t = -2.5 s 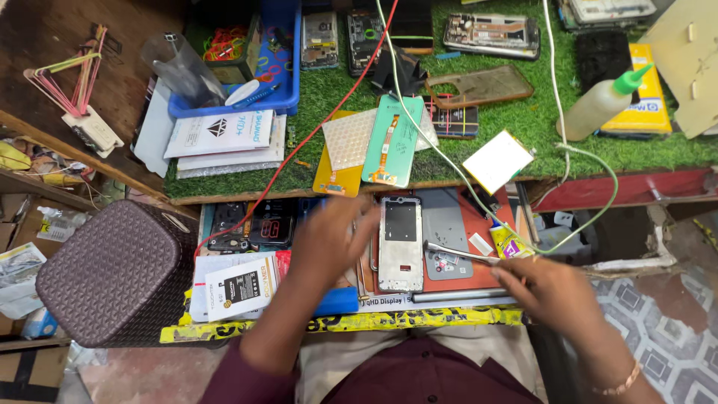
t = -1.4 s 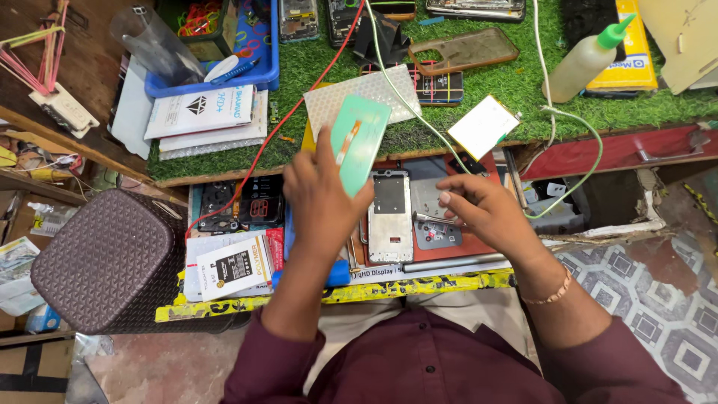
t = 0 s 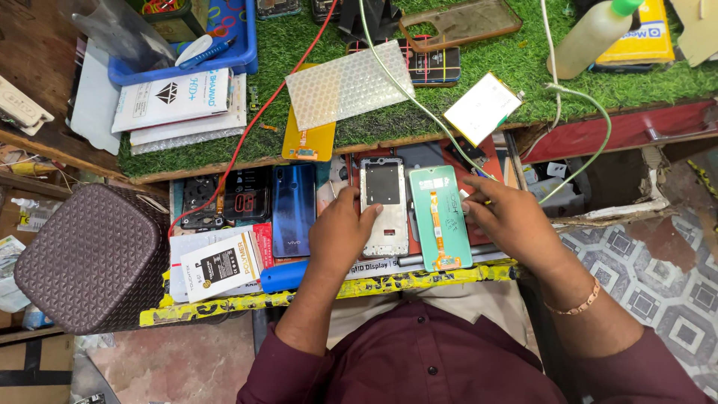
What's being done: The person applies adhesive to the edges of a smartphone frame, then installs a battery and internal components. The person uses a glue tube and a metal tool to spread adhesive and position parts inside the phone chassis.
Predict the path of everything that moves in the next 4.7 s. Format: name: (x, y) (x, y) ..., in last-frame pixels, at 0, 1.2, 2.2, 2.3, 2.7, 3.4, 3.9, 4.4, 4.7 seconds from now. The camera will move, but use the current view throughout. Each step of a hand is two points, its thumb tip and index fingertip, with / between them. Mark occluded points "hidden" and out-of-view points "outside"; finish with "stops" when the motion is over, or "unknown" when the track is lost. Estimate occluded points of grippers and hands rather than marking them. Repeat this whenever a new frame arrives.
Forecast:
silver smartphone chassis frame: (384, 208) (365, 216) (422, 222) (421, 220) (430, 210) stops
green-backed phone display panel: (440, 218) (435, 181) (435, 181) (435, 181) hidden hidden hidden hidden hidden
yellow glue tube with blue nozzle: (484, 178) (527, 213) (453, 201) (426, 208) (377, 210) (376, 210) (374, 209) (364, 215) (360, 218)
left hand: (378, 209)/(356, 194) (346, 192)/(388, 176) (353, 188)/(395, 150) (356, 197)/(390, 150) (361, 201)/(395, 163) stops
right hand: (466, 206)/(465, 179) (563, 224)/(546, 228) (472, 217)/(471, 188) (454, 225)/(453, 197) (427, 227)/(432, 203) (428, 225)/(434, 207) (426, 227)/(432, 209) stops

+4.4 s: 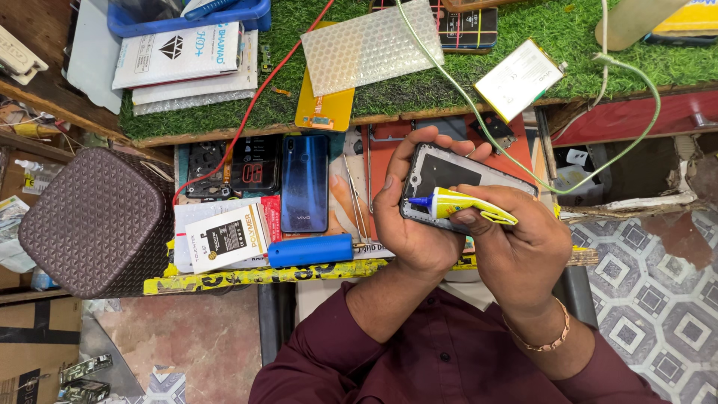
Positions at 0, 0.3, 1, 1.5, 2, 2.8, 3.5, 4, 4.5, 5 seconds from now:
silver smartphone chassis frame: (464, 193) (464, 192) (461, 193) (459, 200) (462, 211) (465, 218) (462, 221) (462, 221) (451, 272) (460, 310)
yellow glue tube with blue nozzle: (468, 205) (466, 207) (462, 211) (464, 209) (468, 208) (470, 212) (473, 216) (475, 217) (533, 205) (553, 137)
left hand: (392, 178)/(433, 139) (391, 177)/(432, 138) (392, 174)/(431, 136) (386, 169)/(441, 139) (399, 168)/(455, 135) (404, 169)/(463, 137) (402, 166)/(464, 135) (404, 165)/(464, 135) (420, 176)/(469, 183) (424, 243)/(491, 254)
right hand: (459, 208)/(465, 189) (458, 209)/(464, 190) (454, 211)/(459, 192) (455, 211)/(461, 191) (458, 205)/(463, 190) (460, 209)/(465, 193) (465, 214)/(470, 199) (462, 216)/(472, 198) (531, 212)/(514, 197) (542, 146)/(546, 128)

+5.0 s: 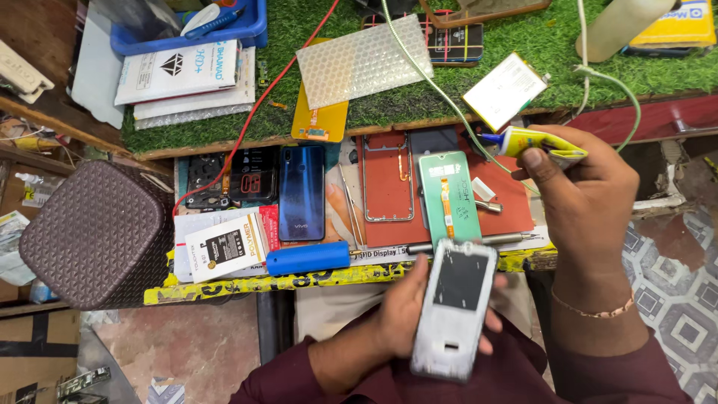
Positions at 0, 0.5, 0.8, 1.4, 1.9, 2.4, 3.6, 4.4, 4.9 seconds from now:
silver smartphone chassis frame: (454, 311) (437, 238) (432, 247) (432, 247) (432, 247) (431, 244) (427, 234) (426, 230) (424, 223)
yellow glue tube with blue nozzle: (536, 143) (471, 207) (468, 211) (449, 209) (449, 212) (445, 217) (441, 222) (440, 231) (438, 237)
left hand: (418, 247)/(484, 256) (391, 185)/(452, 180) (402, 187)/(453, 186) (399, 201)/(444, 181) (402, 200)/(447, 175) (399, 198)/(443, 178) (392, 185)/(437, 160) (391, 182)/(435, 157) (388, 176)/(431, 151)
right hand: (527, 151)/(530, 134) (464, 214)/(475, 193) (463, 217)/(466, 199) (444, 214)/(453, 195) (443, 215)/(452, 196) (440, 221)/(448, 200) (437, 226)/(445, 207) (434, 236)/(440, 216) (433, 239)/(438, 222)

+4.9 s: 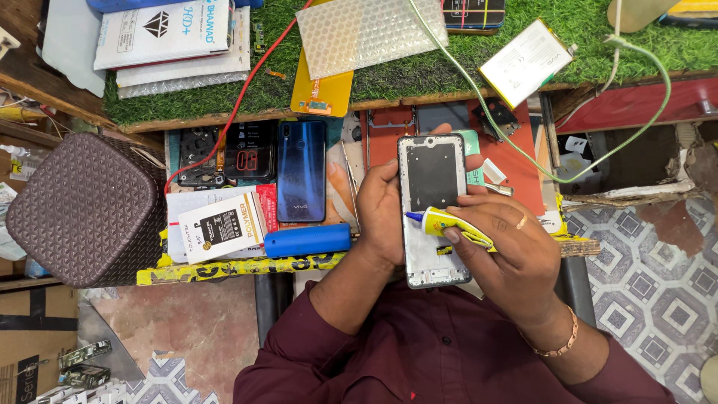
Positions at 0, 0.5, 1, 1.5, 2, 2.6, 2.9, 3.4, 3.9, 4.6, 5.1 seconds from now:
silver smartphone chassis frame: (435, 210) (433, 205) (430, 193) (468, 181) (464, 182) stops
yellow glue tube with blue nozzle: (453, 227) (454, 238) (449, 252) (488, 218) (477, 227) (470, 229) (468, 231) (465, 237) (466, 236) (462, 243) (459, 247)
left hand: (398, 157)/(447, 130) (395, 151)/(444, 125) (391, 139)/(442, 111) (410, 159)/(470, 155) (421, 180)/(467, 182) stops
right hand: (447, 229)/(453, 210) (447, 242)/(453, 222) (444, 254)/(450, 235) (477, 218)/(488, 202) (467, 226)/(480, 213) (459, 229)/(472, 216) (457, 229)/(469, 216) (454, 235)/(465, 219) (456, 236)/(465, 220) (454, 244)/(460, 225) (451, 250)/(458, 230)

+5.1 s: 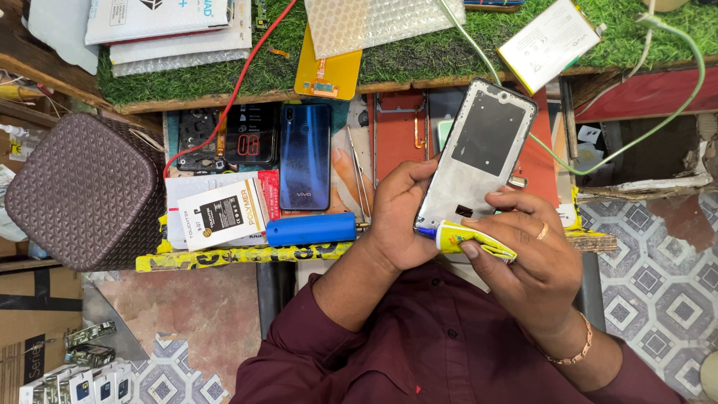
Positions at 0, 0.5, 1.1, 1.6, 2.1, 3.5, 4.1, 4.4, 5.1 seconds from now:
silver smartphone chassis frame: (476, 167) (476, 168) (477, 171) (478, 173) (479, 176) (478, 190) (427, 168) (390, 177) (440, 191)
yellow glue tube with blue nozzle: (471, 240) (471, 241) (475, 240) (478, 242) (484, 244) (524, 238) (521, 156) (509, 103) (473, 181)
left hand: (431, 162)/(480, 167) (433, 161)/(483, 166) (438, 167)/(482, 166) (439, 166)/(484, 167) (441, 168)/(486, 167) (444, 175)/(492, 179) (315, 155)/(400, 108) (286, 159)/(368, 108) (381, 147)/(437, 120)
right hand: (462, 243)/(470, 222) (462, 243)/(470, 223) (466, 241)/(474, 223) (471, 244)/(476, 224) (476, 247)/(482, 229) (520, 242)/(516, 221) (539, 152)/(515, 142) (506, 110)/(505, 95) (468, 182)/(479, 162)

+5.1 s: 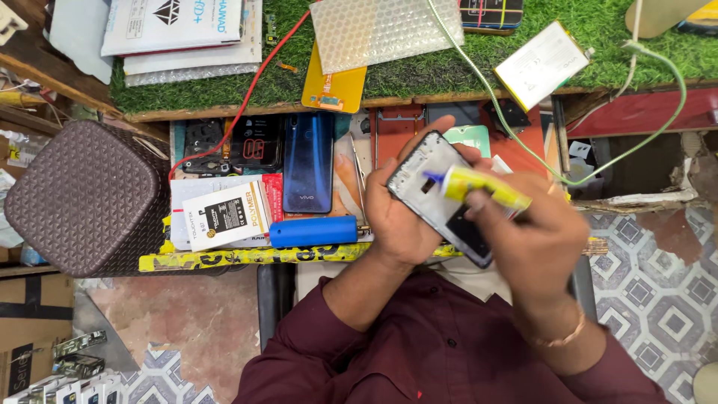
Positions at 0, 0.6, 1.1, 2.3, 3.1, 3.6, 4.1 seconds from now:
silver smartphone chassis frame: (449, 199) (468, 199) (469, 200) (470, 195) (472, 211) stops
yellow glue tube with blue nozzle: (481, 190) (470, 206) (469, 209) (462, 214) (471, 213) (472, 213) (474, 219)
left hand: (393, 156)/(447, 131) (411, 166)/(464, 144) (412, 166)/(467, 143) (415, 161)/(470, 145) (419, 154)/(475, 148) stops
right hand: (477, 191)/(487, 172) (465, 209)/(479, 188) (463, 211)/(478, 190) (458, 217)/(468, 196) (464, 215)/(477, 195) (466, 215)/(478, 197) (468, 221)/(479, 202)

